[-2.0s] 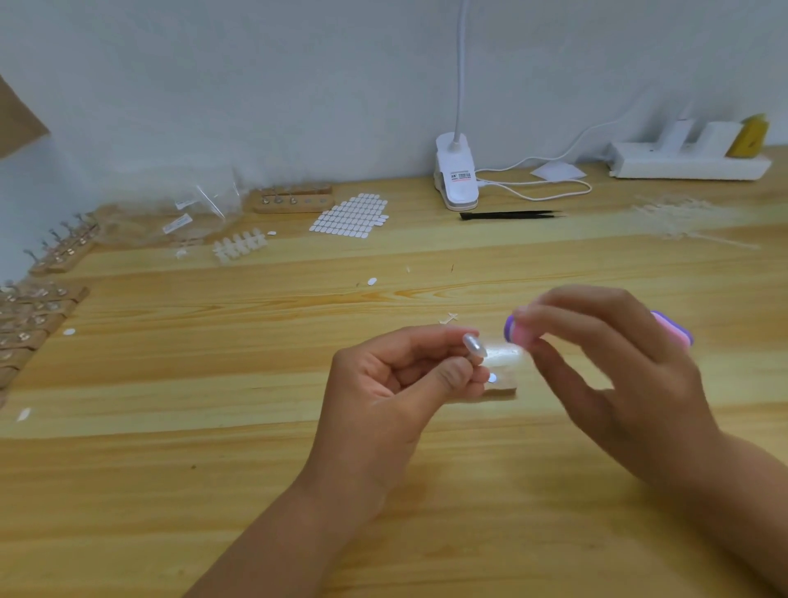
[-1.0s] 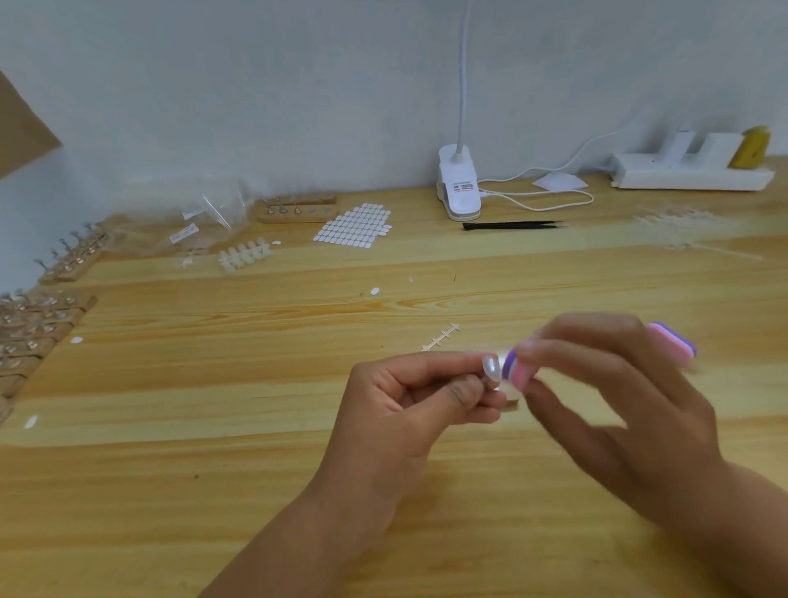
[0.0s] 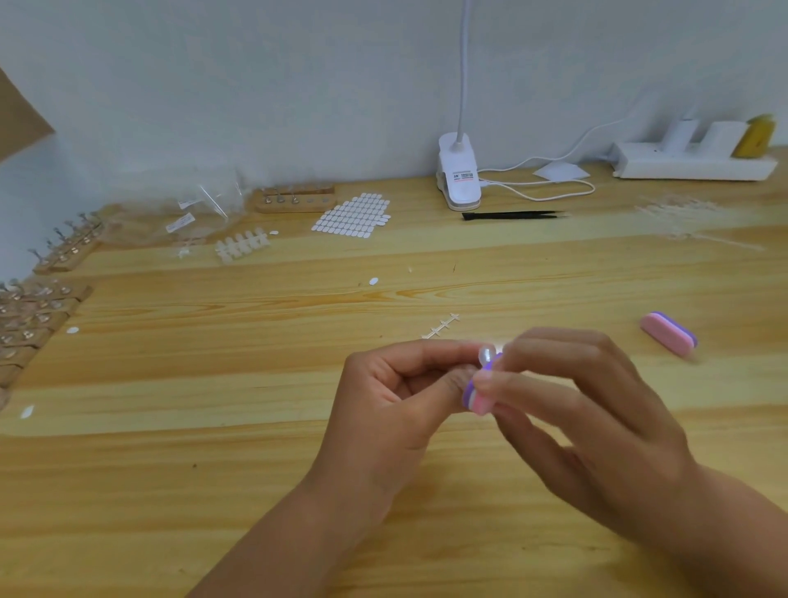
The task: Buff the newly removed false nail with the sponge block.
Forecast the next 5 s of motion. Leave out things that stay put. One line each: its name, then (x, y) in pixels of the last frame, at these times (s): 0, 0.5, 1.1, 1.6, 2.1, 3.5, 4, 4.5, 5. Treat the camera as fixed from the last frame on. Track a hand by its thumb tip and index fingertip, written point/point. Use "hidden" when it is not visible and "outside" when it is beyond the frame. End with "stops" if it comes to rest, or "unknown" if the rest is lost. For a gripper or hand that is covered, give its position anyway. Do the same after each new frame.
pink and purple sponge block: (479, 392) (533, 319) (520, 341) (502, 376) (505, 384) (539, 353) stops
false nail on metal peg: (486, 356) (477, 355) (480, 358) (481, 365) (493, 364) (466, 382) (517, 342) (491, 376) (503, 383)
narrow wooden board with pegs: (502, 390) (502, 390) (502, 390) (502, 390) (502, 390) (502, 390) (502, 390) (502, 390) (461, 380)
left hand: (491, 376)/(492, 354) (471, 358)/(483, 357) (472, 361)/(484, 376) (480, 364)/(501, 390) (487, 365)/(501, 376) (462, 353)/(467, 354) (430, 330)/(446, 338) (383, 331)/(413, 323) (432, 404)/(436, 379)
right hand: (498, 377)/(483, 363) (544, 322)/(539, 302) (533, 342)/(524, 327) (527, 364)/(498, 351) (526, 366)/(509, 348) (485, 393)/(471, 355) (532, 334)/(525, 328) (505, 361)/(499, 362) (501, 403)/(508, 384)

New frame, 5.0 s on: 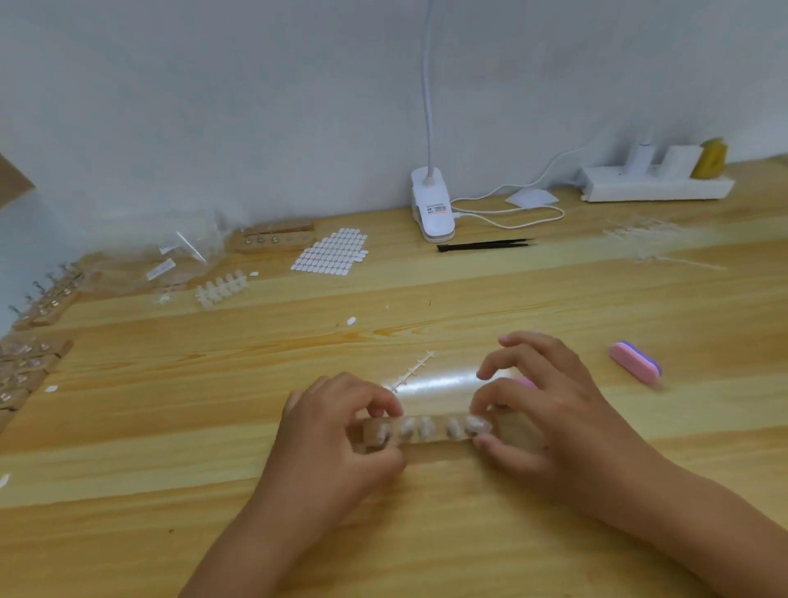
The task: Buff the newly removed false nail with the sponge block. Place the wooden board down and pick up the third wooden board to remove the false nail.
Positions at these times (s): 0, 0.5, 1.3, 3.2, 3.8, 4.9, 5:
pink and purple sponge block: (524, 383) hidden hidden hidden hidden (504, 352) (508, 345)
narrow wooden board with pegs: (428, 432) (774, 226) outside hidden hidden hidden hidden
oval wooden board with pegs: hidden hidden hidden outside hidden hidden (172, 345)
left hand: (404, 453)/(409, 426) (681, 305)/(689, 258) outside unknown
right hand: (476, 443)/(481, 424) (771, 270)/outside outside unknown

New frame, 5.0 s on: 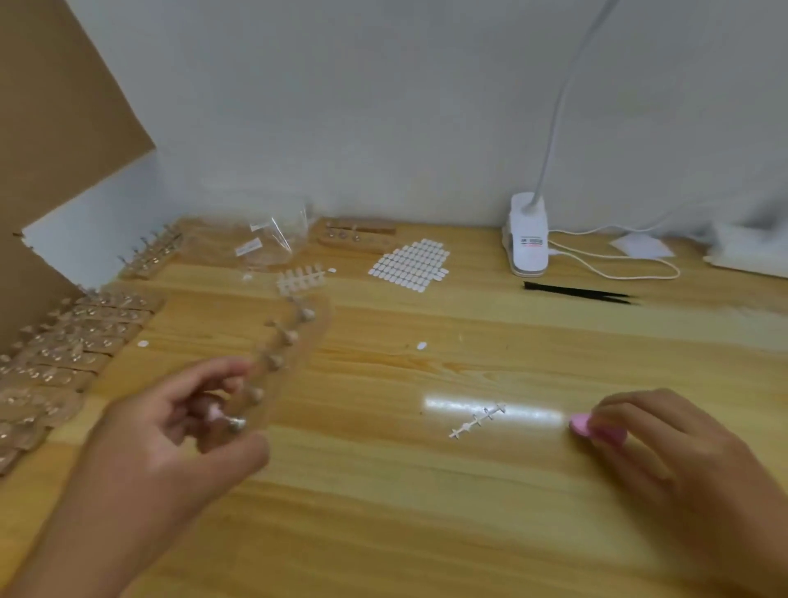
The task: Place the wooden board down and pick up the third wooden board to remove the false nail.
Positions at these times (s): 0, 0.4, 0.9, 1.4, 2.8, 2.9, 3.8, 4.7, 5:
pink and purple sponge block: (596, 427) (616, 382) (611, 384) stops
oval wooden board with pegs: (268, 367) (483, 491) (482, 483) stops
strip of clear false nails: (300, 280) (300, 280) (301, 279) (299, 281) (440, 343) (434, 351) (475, 382) (490, 392) (499, 390)
bare white plastic sprue: (477, 422) (477, 422) (477, 422) (477, 422) (480, 400) (484, 403) (521, 405) hidden hidden
left hand: (298, 460)/(282, 357) (441, 491)/(466, 441) (300, 297)/(289, 261) (302, 299)/(287, 257) (430, 366)/(424, 346) (423, 373)/(419, 352) (468, 406)/(461, 385) (470, 406)/(471, 394) (469, 405)/(493, 397)
right hand: (597, 425)/(596, 430) (604, 373)/(612, 384) (453, 360)/(456, 357) (545, 369)/(541, 373) (503, 398)/(505, 393) (498, 389)/(504, 384) (527, 402)/(522, 385) (516, 424)/(517, 403) (517, 403)/(523, 402)

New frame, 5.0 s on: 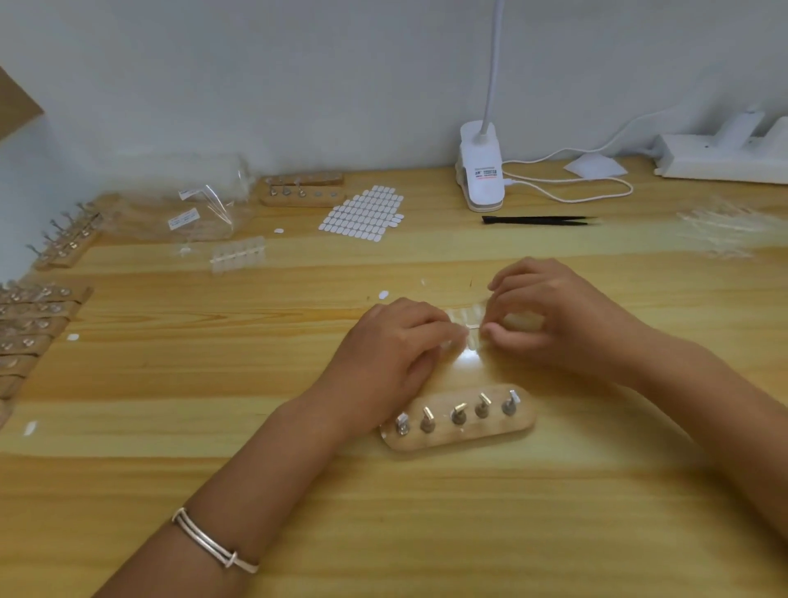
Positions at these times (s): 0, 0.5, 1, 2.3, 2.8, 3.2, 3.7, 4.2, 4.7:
strip of clear false nails: (465, 327) (466, 332) (466, 335) (466, 335) (466, 333) (465, 334) (461, 332) (454, 334) (453, 344)
clear false nail: hidden hidden (523, 383) (507, 406) (514, 401) stops
left hand: (437, 346)/(460, 334) (436, 349)/(465, 339) (434, 348)/(460, 340) (434, 349)/(460, 339) (432, 350)/(457, 340) (433, 349)/(458, 339) (434, 350)/(455, 338) (438, 351)/(454, 342) (424, 366)/(457, 340)
right hand: (484, 337)/(490, 335) (491, 333)/(490, 327) (529, 387)/(546, 385) (514, 413)/(523, 415) (521, 395)/(514, 381) (510, 409)/(522, 416) (501, 360)/(506, 361) (468, 329)/(471, 333) (478, 347)/(479, 345)

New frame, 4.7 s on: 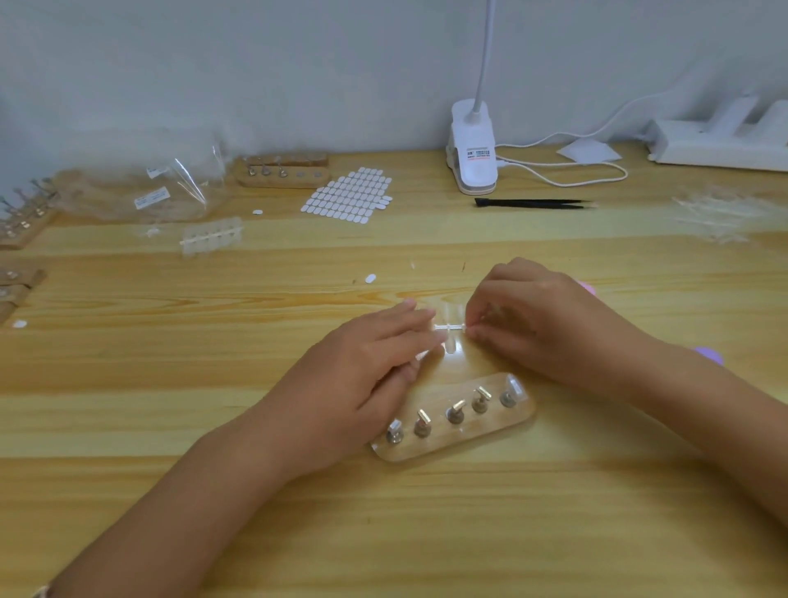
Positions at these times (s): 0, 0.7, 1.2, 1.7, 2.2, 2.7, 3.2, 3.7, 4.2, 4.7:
oval wooden board with pegs: (454, 418) (478, 391) (489, 397) (489, 391) stops
strip of clear false nails: (447, 328) (486, 339) (487, 344) (487, 344) (487, 344) (487, 344) (487, 344) (487, 344) (487, 344) (485, 332)
clear false nail: hidden (520, 321) (515, 353) (521, 348) (512, 369) stops
left hand: (416, 352)/(451, 324) (455, 416)/(465, 353) (527, 381)/(525, 370) (513, 380)/(512, 363) (510, 392)/(499, 377) (513, 396)/(504, 377) (518, 395)/(506, 377) (514, 392)/(505, 373) (507, 389)/(480, 328) (518, 394)/(483, 336)
right hand: (473, 332)/(474, 330) (529, 325)/(528, 322) (525, 356)/(540, 361) (528, 346)/(554, 349) (521, 396)/(525, 379) (506, 395)/(503, 357) (504, 402)/(506, 371) (495, 361)/(526, 376) (508, 366)/(527, 379) (510, 298)/(492, 311)

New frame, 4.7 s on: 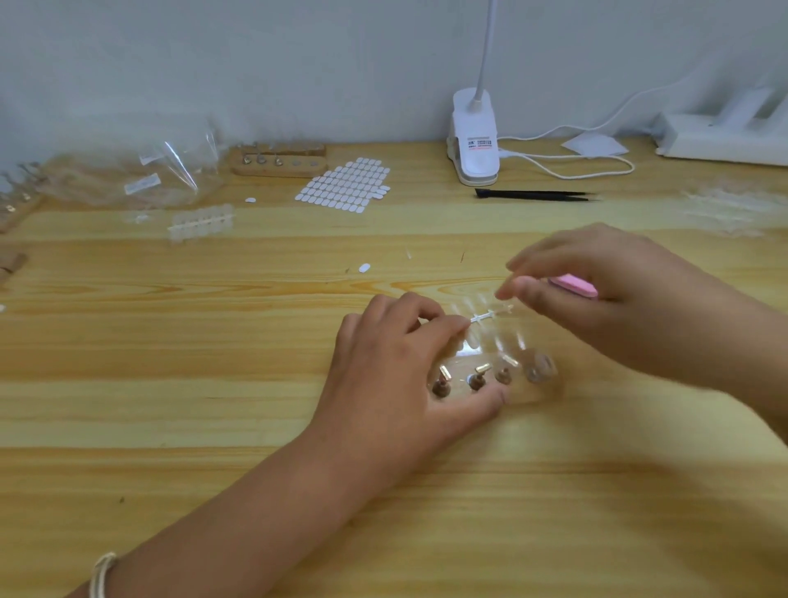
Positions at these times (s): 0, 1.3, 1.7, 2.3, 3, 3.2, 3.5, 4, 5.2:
strip of clear false nails: (481, 318) (474, 323) (465, 324) stops
clear false nail: hidden (494, 305) (490, 333) (473, 366) (470, 370) (472, 370) (475, 370) (476, 371) (484, 373)
left hand: (517, 387)/(480, 327) (517, 392)/(487, 319) (497, 379)/(480, 356) (501, 412)/(475, 374) (498, 406)/(473, 374) (499, 408)/(477, 373) (498, 410)/(476, 375) (499, 406)/(475, 373) (510, 417)/(485, 338)
right hand: (510, 283)/(490, 300) (498, 302)/(519, 306) (499, 355)/(507, 332) (465, 388)/(482, 368) (457, 389)/(480, 372) (477, 383)/(474, 356) (481, 386)/(477, 381) (486, 380)/(489, 384) (488, 360)/(477, 337)

